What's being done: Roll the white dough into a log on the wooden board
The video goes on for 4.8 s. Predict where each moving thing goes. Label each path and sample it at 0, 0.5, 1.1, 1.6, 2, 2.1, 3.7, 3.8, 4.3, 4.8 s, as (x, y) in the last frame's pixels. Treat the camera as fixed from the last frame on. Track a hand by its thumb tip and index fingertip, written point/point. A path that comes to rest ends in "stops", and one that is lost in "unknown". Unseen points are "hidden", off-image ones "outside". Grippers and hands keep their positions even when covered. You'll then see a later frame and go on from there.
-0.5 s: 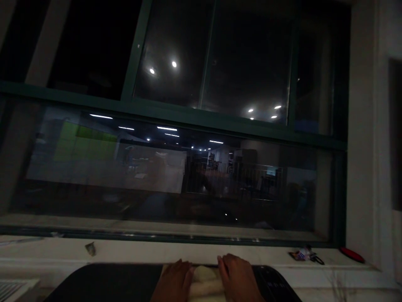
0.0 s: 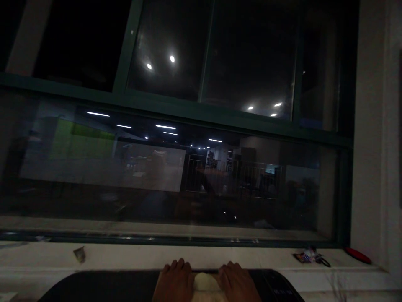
wooden rolling pin: (208, 296) (209, 296) outside outside (206, 293) (204, 288) outside outside outside outside
left hand: (190, 274)/(191, 273) (190, 271)/(194, 263) outside/(193, 294) outside/(195, 288) (190, 277)/(193, 269) (190, 269)/(192, 260) outside outside (189, 301)/(193, 283) (190, 298)/(190, 276)
right hand: (224, 275)/(219, 273) (226, 271)/(220, 268) outside/(227, 297) (227, 300)/(224, 284) (220, 264)/(218, 268) (218, 255)/(220, 265) outside outside (228, 293)/(219, 283) (228, 292)/(225, 278)

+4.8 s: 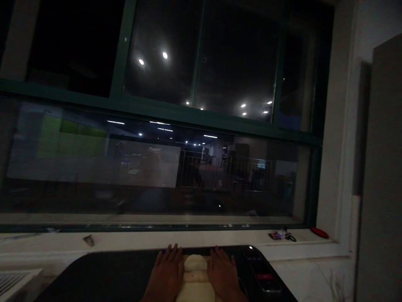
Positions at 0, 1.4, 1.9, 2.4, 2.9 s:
wooden rolling pin: (195, 277) (197, 291) outside outside (197, 295)
left hand: (182, 264)/(183, 251) (180, 268)/(185, 257) (181, 283)/(185, 267) outside/(182, 285) (182, 289)/(182, 271)
right hand: (212, 260)/(211, 251) (215, 254)/(213, 261) (219, 281)/(214, 270) outside/(217, 290) (219, 265)/(216, 272)

